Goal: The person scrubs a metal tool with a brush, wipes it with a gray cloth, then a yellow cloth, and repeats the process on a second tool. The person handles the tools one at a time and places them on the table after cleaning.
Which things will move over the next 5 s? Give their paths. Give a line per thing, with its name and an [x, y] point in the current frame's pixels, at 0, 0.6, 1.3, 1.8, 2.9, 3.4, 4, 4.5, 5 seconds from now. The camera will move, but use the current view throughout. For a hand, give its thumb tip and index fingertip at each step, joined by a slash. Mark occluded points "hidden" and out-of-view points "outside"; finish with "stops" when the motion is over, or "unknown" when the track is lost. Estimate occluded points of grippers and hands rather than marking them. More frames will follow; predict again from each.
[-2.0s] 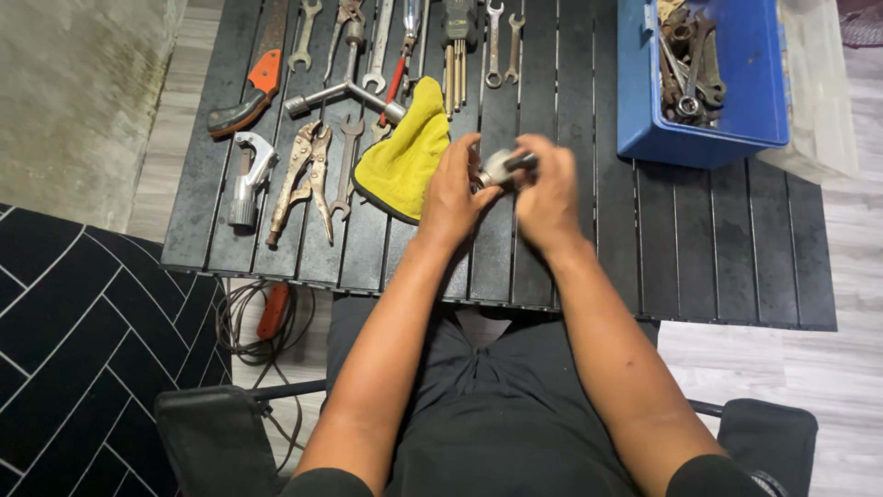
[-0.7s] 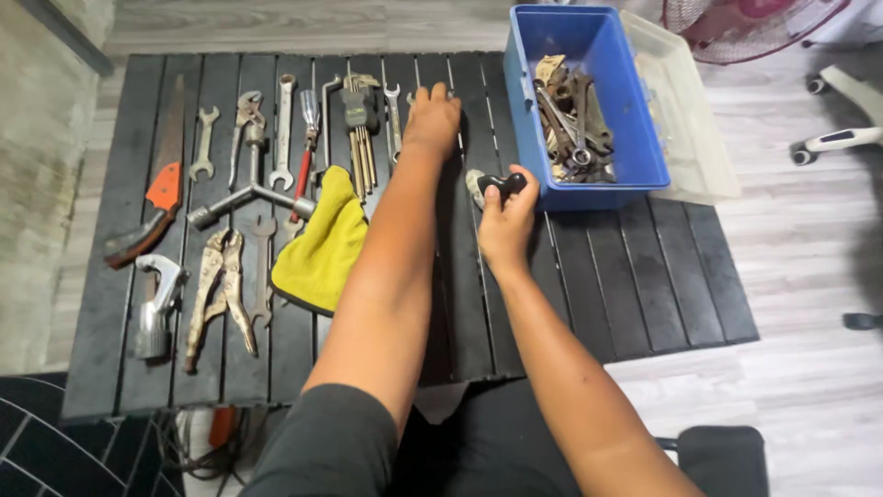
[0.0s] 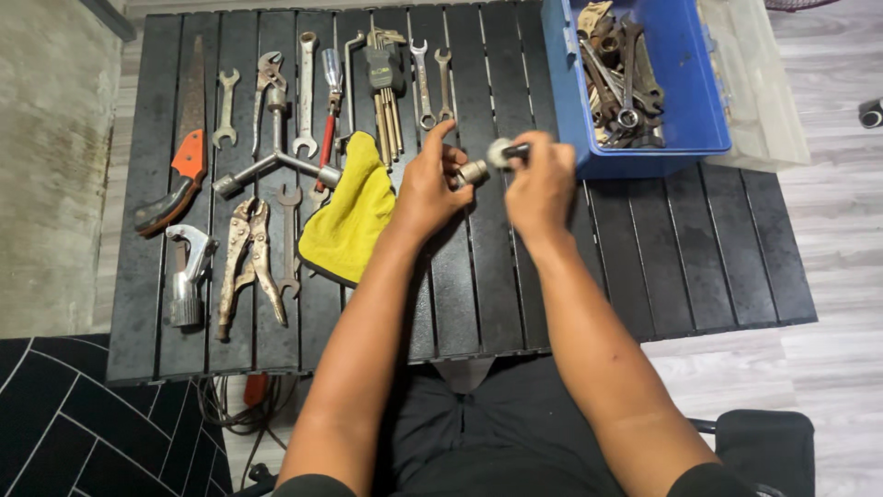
black-handled brush with white bristles: [509, 152] [476, 170] [494, 166] [492, 156] [486, 166] [505, 152] [514, 154] [480, 154] [514, 150]
silver metal socket: [472, 173] [455, 175] [465, 178] [465, 181] [454, 178] [460, 169] [472, 173] [462, 173] [476, 171]
left hand: [472, 188]/[455, 122] [474, 192]/[459, 125] [471, 192]/[453, 118] [469, 195]/[442, 110] [467, 194]/[460, 126] [471, 180]/[458, 140] [472, 184]/[463, 172] stops
right hand: [510, 161]/[514, 143] [496, 170]/[503, 151] [507, 170]/[509, 152] [497, 164]/[510, 143] [500, 171]/[506, 155] [501, 161]/[516, 146] [504, 162]/[521, 142] [489, 160]/[509, 137] [495, 155]/[522, 131]

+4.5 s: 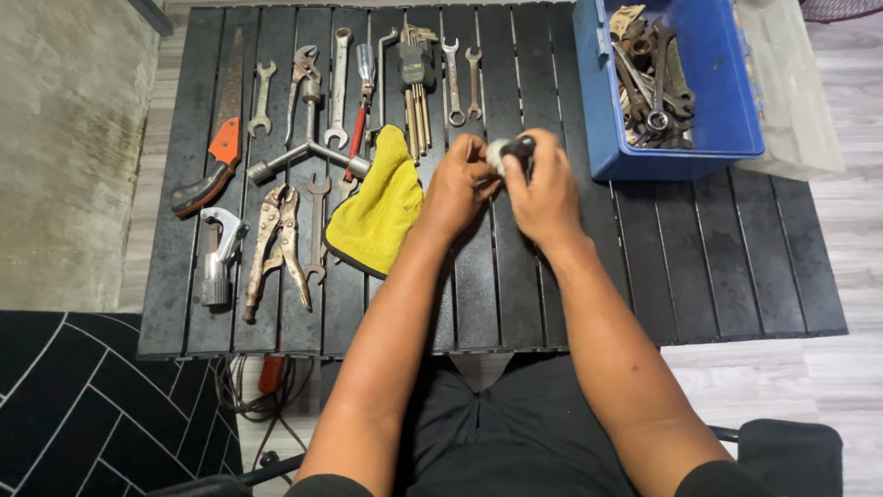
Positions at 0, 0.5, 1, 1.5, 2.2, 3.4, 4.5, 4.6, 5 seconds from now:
black-handled brush with white bristles: [509, 152] [542, 150] [503, 160] [526, 148] [528, 157] stops
silver metal socket: [493, 168] [506, 166] [495, 169] [484, 172] [458, 211] [466, 213] hidden hidden [471, 209]
yellow cloth: [375, 207] [375, 207] [375, 207] [375, 207] [380, 179] [389, 186] [407, 180] [415, 179] [411, 173]
left hand: [495, 185]/[495, 174] [498, 185]/[497, 173] [489, 174]/[483, 164] [475, 175]/[469, 171] [391, 192]/[386, 187] [451, 219]/[442, 189] [461, 225]/[455, 185] [466, 228]/[463, 189] [460, 216]/[455, 187]
right hand: [520, 156]/[541, 135] [525, 152]/[553, 129] [522, 166]/[531, 147] [494, 191]/[518, 148] [468, 225]/[462, 194] [470, 224]/[476, 205] [473, 209]/[476, 192] [474, 210]/[477, 194] [476, 217]/[480, 206]

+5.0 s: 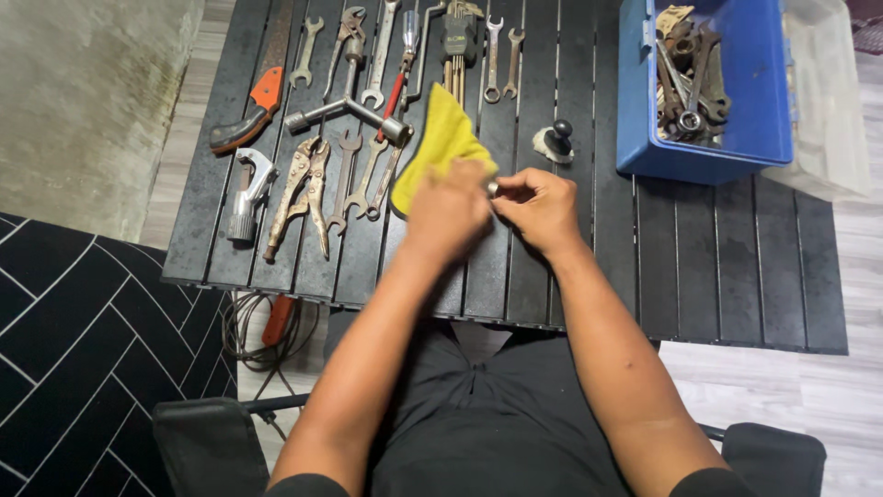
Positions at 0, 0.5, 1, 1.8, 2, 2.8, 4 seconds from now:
black-handled brush with white bristles: [555, 139] [555, 139] [555, 139] [555, 139] [555, 139] [553, 147] [506, 175]
silver metal socket: [494, 189] [491, 182] [562, 136] [700, 46] hidden hidden hidden
yellow cloth: [441, 149] [429, 144] [436, 157] [426, 173] [429, 187] [399, 187] [399, 187]
small rusty open-end wrench: [513, 64] [513, 64] [513, 64] [513, 64] [513, 64] [513, 64] [478, 198]
left hand: [484, 191]/[482, 164] [476, 188]/[474, 165] [481, 206]/[491, 167] [483, 207]/[482, 176] [485, 212]/[483, 178] [522, 104]/[524, 99] [475, 206]/[467, 165]
right hand: [498, 197]/[503, 187] [497, 195]/[506, 184] [502, 182]/[507, 178] [703, 59]/[721, 54] [658, 88]/[670, 70] [539, 155]/[554, 136] [515, 173]/[514, 164]

